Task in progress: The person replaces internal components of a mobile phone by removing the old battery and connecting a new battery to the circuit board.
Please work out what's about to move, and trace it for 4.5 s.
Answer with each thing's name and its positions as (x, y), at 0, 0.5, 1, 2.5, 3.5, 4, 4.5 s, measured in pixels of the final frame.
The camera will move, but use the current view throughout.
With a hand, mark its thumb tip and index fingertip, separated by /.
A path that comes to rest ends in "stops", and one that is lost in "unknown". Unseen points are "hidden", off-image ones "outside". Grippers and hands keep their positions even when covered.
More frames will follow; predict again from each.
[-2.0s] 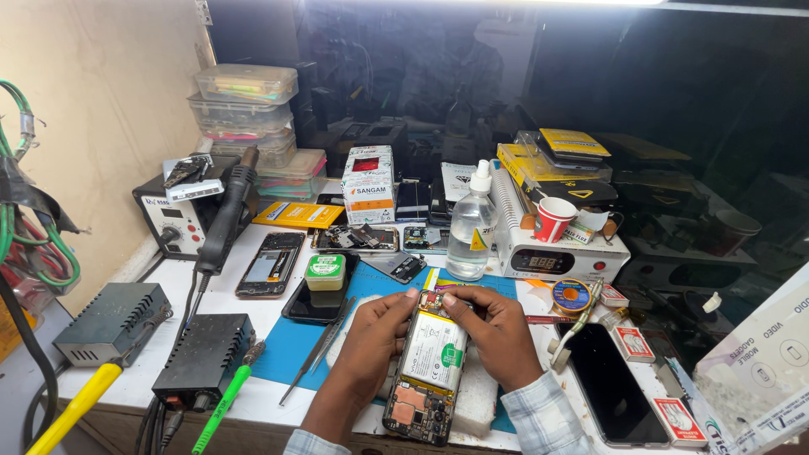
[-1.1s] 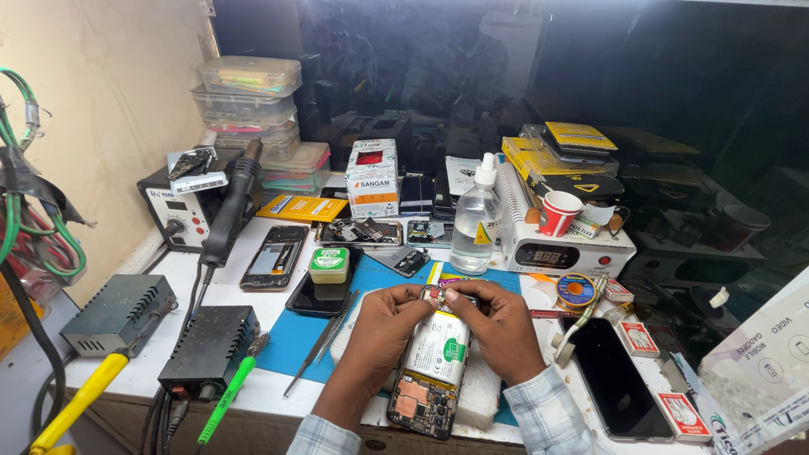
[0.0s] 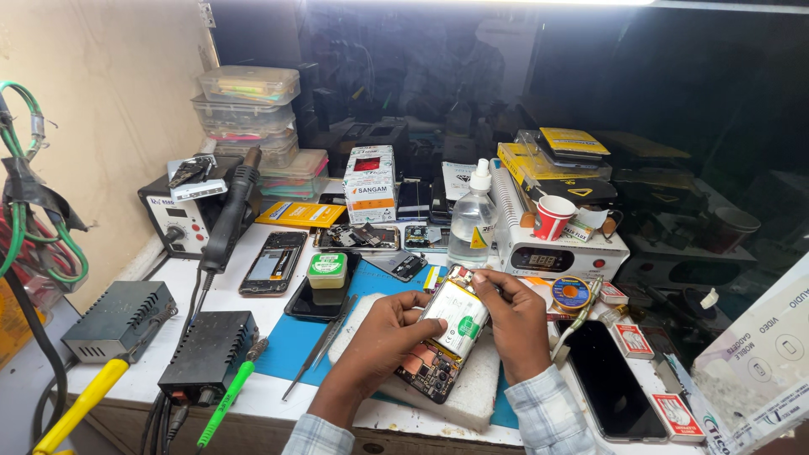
opened smartphone with exposed white battery and circuit board: (446, 332) (443, 333) (443, 335) (443, 340) (443, 338) (445, 300) (449, 288)
left hand: (443, 325)/(444, 309) (441, 325)/(443, 312) (442, 328)/(442, 317) (440, 335)/(444, 318) (439, 330)/(441, 318) (422, 251)/(439, 275) (429, 236)/(450, 249)
right hand: (478, 280)/(470, 273) (476, 287)/(468, 275) (470, 286)/(467, 277) (466, 292)/(466, 283) (465, 291)/(469, 278) (461, 250)/(456, 240) (457, 247)/(456, 230)

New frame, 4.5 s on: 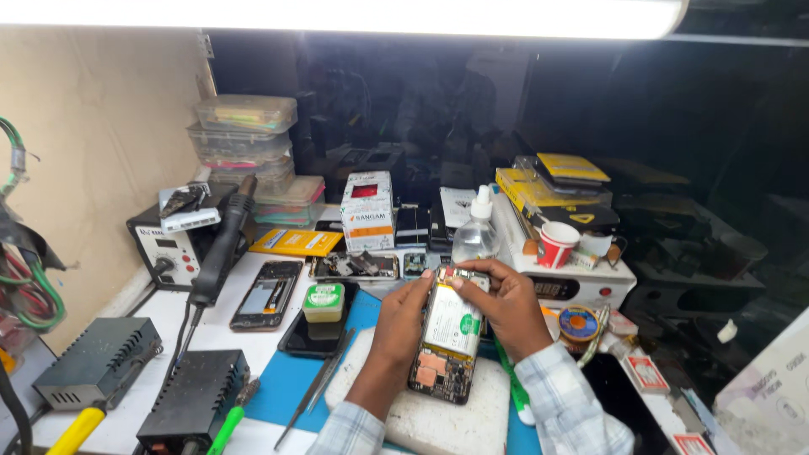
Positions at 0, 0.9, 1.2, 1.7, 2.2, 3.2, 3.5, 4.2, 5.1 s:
left hand: (427, 276)/(450, 289) (432, 293)/(446, 301) (433, 293)/(445, 303) (434, 293)/(448, 304) (432, 294)/(447, 301) (435, 293)/(448, 303) (433, 291)/(445, 302) (432, 291)/(447, 297) (439, 293)/(451, 300)
right hand: (457, 287)/(456, 269) (450, 297)/(449, 283) (448, 300)/(443, 286) (450, 301)/(441, 288) (451, 299)/(443, 288) (451, 298)/(443, 286) (452, 294)/(451, 275) (454, 296)/(445, 283) (455, 297)/(446, 288)

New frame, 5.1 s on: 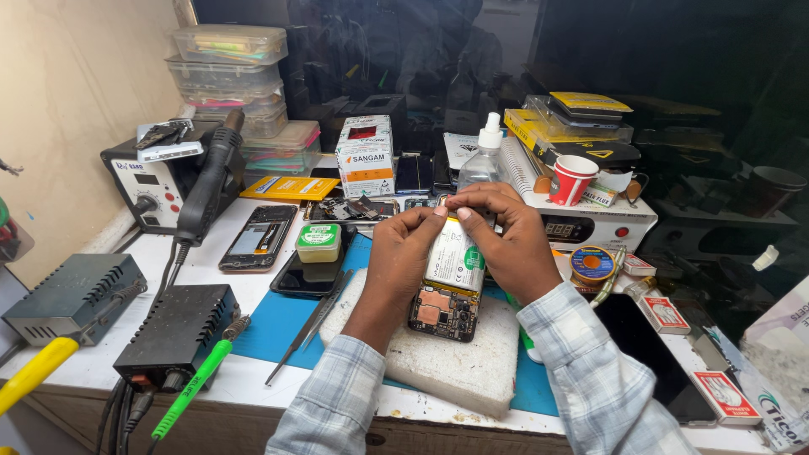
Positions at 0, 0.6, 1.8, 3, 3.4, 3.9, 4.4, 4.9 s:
opened smartphone with exposed white battery and circuit board: (453, 267) (454, 266) (454, 267) (457, 264) (453, 267) (439, 258) (430, 229) (441, 221)
left hand: (442, 212)/(456, 222) (435, 203)/(460, 224) (442, 208)/(460, 227) (445, 210)/(457, 223) (441, 210)/(449, 225) (412, 203)/(425, 213) (394, 188)/(407, 188) (402, 189)/(420, 179)
right hand: (461, 215)/(450, 206) (457, 209)/(455, 203) (456, 206)/(456, 201) (473, 197)/(459, 189) (469, 202)/(455, 189) (439, 222)/(454, 158) (433, 227)/(441, 192) (441, 219)/(456, 180)

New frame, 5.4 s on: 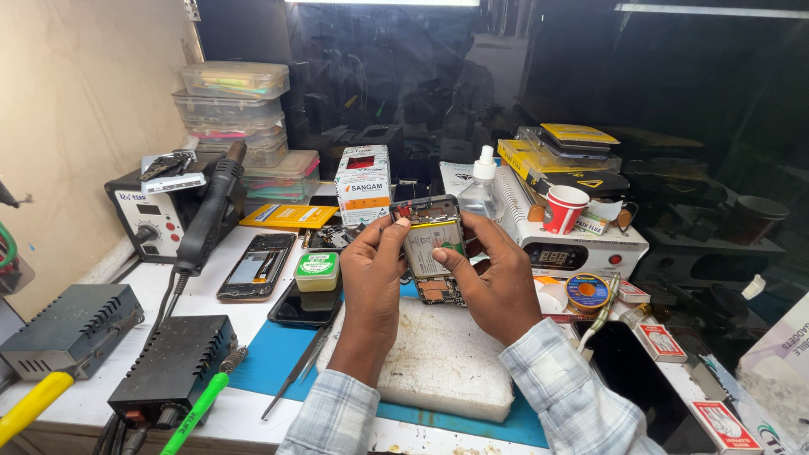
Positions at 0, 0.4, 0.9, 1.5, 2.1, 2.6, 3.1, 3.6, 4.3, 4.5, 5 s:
opened smartphone with exposed white battery and circuit board: (435, 253) (434, 253) (433, 254) (435, 252) (435, 253) (435, 252) (441, 250) (446, 249) (450, 252) stops
right hand: (436, 253)/(450, 214) (434, 253)/(450, 216) (434, 253)/(449, 214) (437, 250)/(449, 212) (437, 250)/(451, 211) (437, 250)/(451, 212) (443, 246)/(455, 208) (452, 245)/(463, 208) stops

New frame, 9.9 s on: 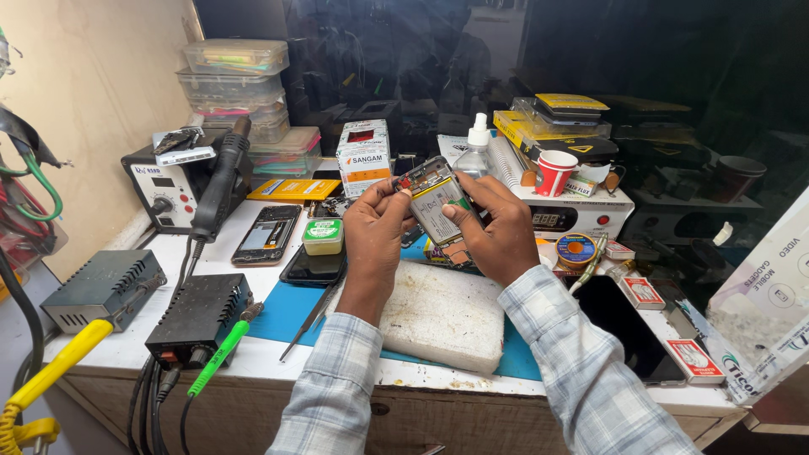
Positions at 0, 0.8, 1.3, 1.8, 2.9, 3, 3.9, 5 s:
opened smartphone with exposed white battery and circuit board: (444, 212) (443, 212) (444, 212) (451, 207) (464, 207) stops
left hand: (405, 190)/(410, 184) (411, 189)/(410, 183) (413, 190)/(411, 183) (417, 188)/(416, 181) (435, 202)/(431, 194) (436, 203)/(429, 195) (435, 203)/(428, 193) (435, 190)/(445, 200)
right hand: (447, 208)/(453, 171) (447, 207)/(454, 176) (449, 205)/(455, 173) (460, 198)/(460, 162) (476, 192)/(464, 162) (478, 193)/(465, 163) (478, 194)/(465, 167) (478, 186)/(475, 159)

